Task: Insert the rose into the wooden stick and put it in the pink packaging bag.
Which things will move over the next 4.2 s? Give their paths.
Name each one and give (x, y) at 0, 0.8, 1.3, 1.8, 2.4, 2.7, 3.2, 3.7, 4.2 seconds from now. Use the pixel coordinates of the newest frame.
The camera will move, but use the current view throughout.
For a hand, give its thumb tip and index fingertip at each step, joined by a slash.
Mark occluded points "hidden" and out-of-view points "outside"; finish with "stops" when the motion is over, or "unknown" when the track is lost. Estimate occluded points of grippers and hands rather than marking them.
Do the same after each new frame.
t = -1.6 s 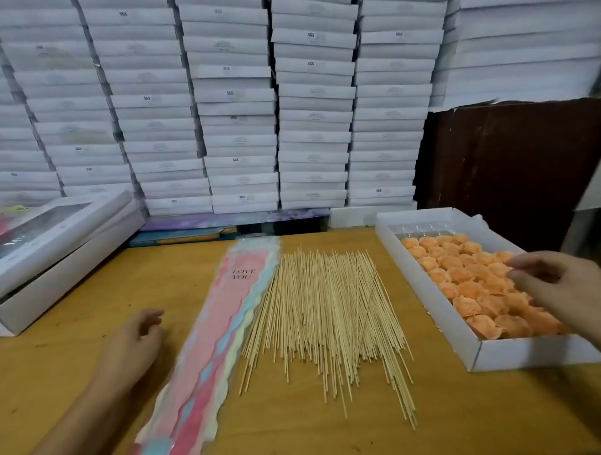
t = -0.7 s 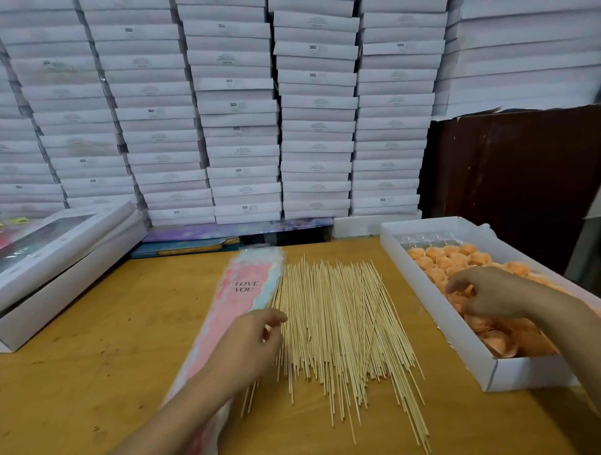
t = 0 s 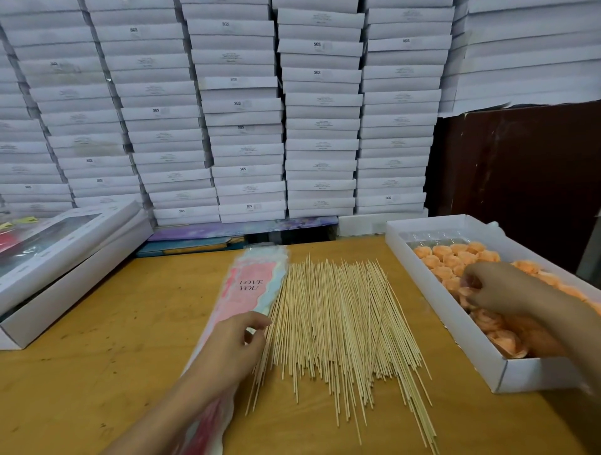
orange rose head: (469, 296) (319, 315) (290, 303) (283, 305) (249, 291) (237, 286) stops
thin wooden stick: hidden hidden hidden hidden (357, 312) (351, 320) (347, 323) (344, 325) (340, 324)
left hand: (259, 327)/(271, 318) (329, 338)/(324, 310) (298, 313)/(299, 310) (293, 316)/(291, 313) (263, 294)/(269, 292) (247, 288)/(256, 286) (249, 288)/(257, 285) (251, 291)/(259, 287) (251, 292)/(259, 291)
right hand: (468, 295)/(460, 289) (313, 309)/(310, 283) (370, 300)/(384, 314) (374, 310)/(391, 317) (354, 313)/(349, 308) (347, 317)/(344, 324) (345, 323)/(343, 332) (340, 323)/(334, 328) (336, 325)/(340, 333)

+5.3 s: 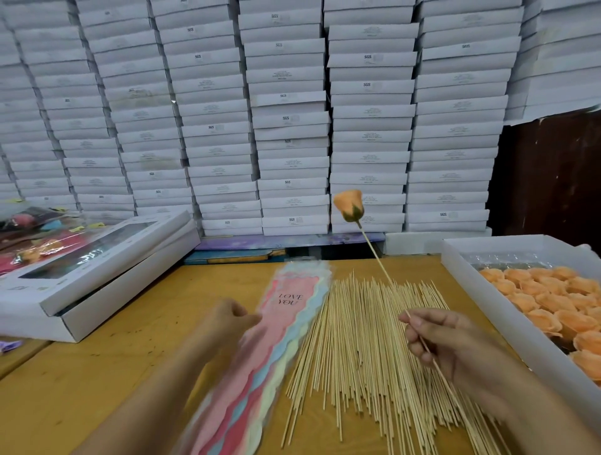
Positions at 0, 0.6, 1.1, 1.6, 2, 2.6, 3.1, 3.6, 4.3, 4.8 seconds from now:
orange rose head: (349, 205) (363, 200) (368, 202) (365, 233) (368, 242) (367, 234) (362, 230) (355, 237) (424, 79) (406, 121)
thin wooden stick: (417, 333) (425, 334) (425, 336) (412, 349) (415, 355) (404, 352) (392, 347) (389, 350) (387, 221) (374, 245)
light pink packaging bag: (250, 356) (247, 354) (240, 358) (366, 394) (375, 390) (365, 381) (352, 392) (341, 396) (331, 403) (319, 402)
left hand: (262, 314)/(248, 324) (251, 331)/(239, 337) (244, 316)/(245, 326) (354, 374)/(352, 354) (353, 401)/(359, 372) (351, 342)/(354, 338) (348, 334)/(361, 343) (364, 350)/(357, 344) (373, 367)/(363, 347) (371, 369)/(366, 354)
right hand: (408, 328)/(393, 325) (412, 322)/(396, 315) (411, 321)/(398, 318) (398, 336)/(381, 330) (398, 338)/(386, 332) (393, 344)/(383, 338) (385, 346)/(376, 344) (383, 351)/(374, 345) (387, 201)/(386, 199) (376, 222)/(374, 219)

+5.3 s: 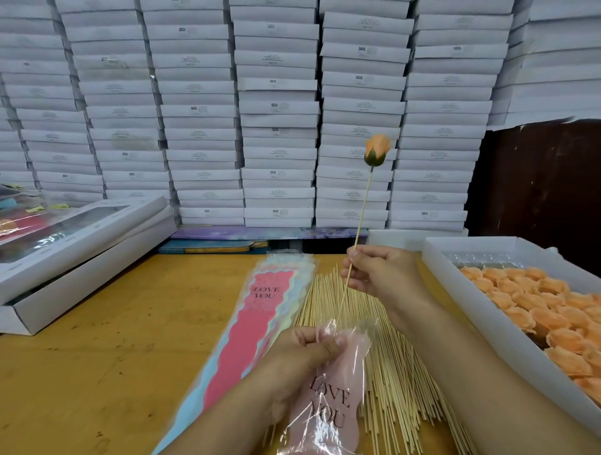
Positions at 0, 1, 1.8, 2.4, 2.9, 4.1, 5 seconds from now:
orange rose head: (377, 150) (349, 221) (334, 274) (337, 301) (331, 313) (323, 360) (347, 274)
thin wooden stick: (349, 277) (334, 343) (318, 379) (320, 393) (315, 399) (309, 427) (340, 345)
light pink packaging bag: (326, 403) (335, 399) (328, 399) (325, 402) (322, 404) (303, 406) (337, 350)
left hand: (352, 344)/(344, 352) (347, 339)/(346, 353) (344, 334)/(345, 342) (350, 345)/(355, 348) (339, 326)/(348, 346) (307, 308)/(331, 326) (350, 361)/(356, 355)
right hand: (348, 251)/(346, 252) (350, 267)/(337, 265) (343, 289)/(321, 300) (346, 279)/(330, 284) (340, 299)/(327, 298) (328, 305)/(321, 324) (344, 311)/(343, 332)

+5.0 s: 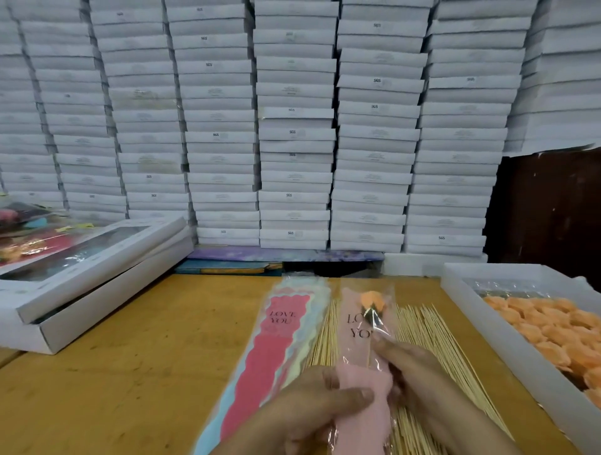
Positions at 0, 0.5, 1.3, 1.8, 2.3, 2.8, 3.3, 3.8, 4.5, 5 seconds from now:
orange rose head: (372, 304) (383, 291) (307, 236) (184, 291) stops
thin wooden stick: (367, 380) (372, 368) (270, 315) (137, 349) (125, 361) stops
light pink packaging bag: (363, 385) (368, 377) (259, 335) (132, 354) (115, 373) stops
orange rose head: hidden hidden hidden hidden hidden hidden hidden (559, 358) (555, 351) (545, 346)
thin wooden stick: hidden hidden hidden hidden hidden hidden (357, 397) (346, 414) (343, 418) (341, 418)
left hand: (373, 396)/(379, 389) (376, 412)/(377, 395) (265, 325)/(266, 320) (120, 353)/(117, 332) (275, 335)/(283, 319) (340, 368)/(350, 367) (338, 342)/(342, 345) (342, 354)/(345, 347) (339, 358)/(342, 352) (338, 357)/(343, 352)
right hand: (366, 341)/(364, 362) (372, 352)/(367, 356) (394, 336)/(381, 337) (396, 342)/(382, 335) (392, 371)/(420, 394) (404, 383)/(424, 394) (345, 385)/(368, 414) (421, 341)/(412, 346) (540, 357)/(547, 346) (533, 348)/(530, 338)

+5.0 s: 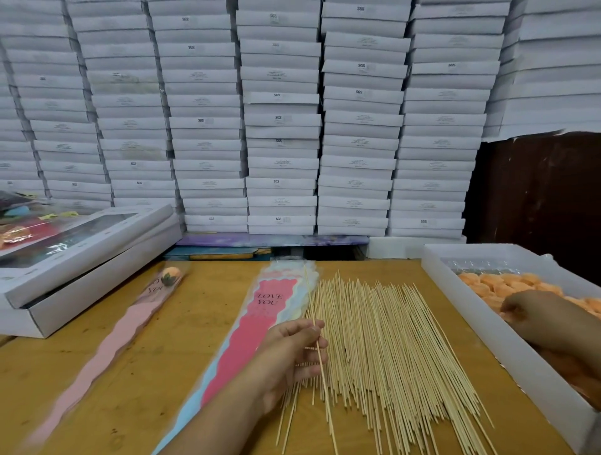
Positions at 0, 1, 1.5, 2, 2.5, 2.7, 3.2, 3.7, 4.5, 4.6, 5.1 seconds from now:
orange rose head: (509, 314) (339, 336) (343, 336) (304, 302) (274, 295) (275, 295) (269, 296) (272, 295) stops
thin wooden stick: (324, 383) (325, 398) (323, 404) (389, 373) (361, 372) (364, 367) (357, 374) (358, 368) stops
left hand: (321, 329)/(326, 325) (356, 356)/(354, 345) (357, 351)/(361, 351) (316, 311)/(326, 312) (284, 295)/(296, 301) (283, 294)/(295, 300) (281, 294)/(294, 299) (279, 293)/(294, 298) (281, 294)/(296, 301) stops
right hand: (499, 318)/(498, 309) (327, 340)/(330, 304) (342, 317)/(336, 322) (364, 315)/(355, 315) (338, 351)/(330, 346) (341, 339)/(333, 334) (334, 355)/(327, 365) (336, 348)/(327, 355) stops

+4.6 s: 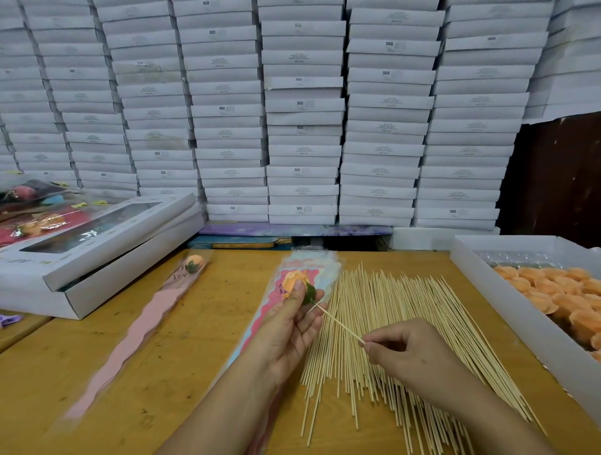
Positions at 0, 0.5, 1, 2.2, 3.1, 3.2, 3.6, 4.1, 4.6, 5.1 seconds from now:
orange rose head: (299, 286) (301, 287) (298, 287) (277, 285) (285, 283) (294, 286) (364, 235) (382, 231) (383, 232) (374, 239)
thin wooden stick: (387, 364) (387, 364) (383, 361) (379, 349) (365, 373) (359, 379) (389, 348) (394, 346) (395, 347) (390, 352)
hot pink packaging bag: (259, 324) (259, 324) (259, 324) (259, 324) (259, 324) (259, 324) (252, 344) (238, 352) (238, 363) (308, 390)
left hand: (306, 284)/(322, 292) (309, 286)/(322, 292) (306, 287)/(318, 289) (287, 280)/(296, 283) (293, 279)/(304, 285) (301, 281)/(313, 289) (279, 293)/(278, 299) (265, 319)/(237, 322) (245, 328)/(234, 331) (319, 346)/(316, 330)
right hand: (363, 342)/(354, 346) (361, 343)/(353, 345) (354, 344)/(351, 343) (360, 344)/(368, 354) (356, 365)/(347, 375) (352, 383)/(345, 389) (380, 338)/(364, 332) (387, 329)/(372, 323) (386, 326)/(373, 319) (381, 334)/(365, 324)

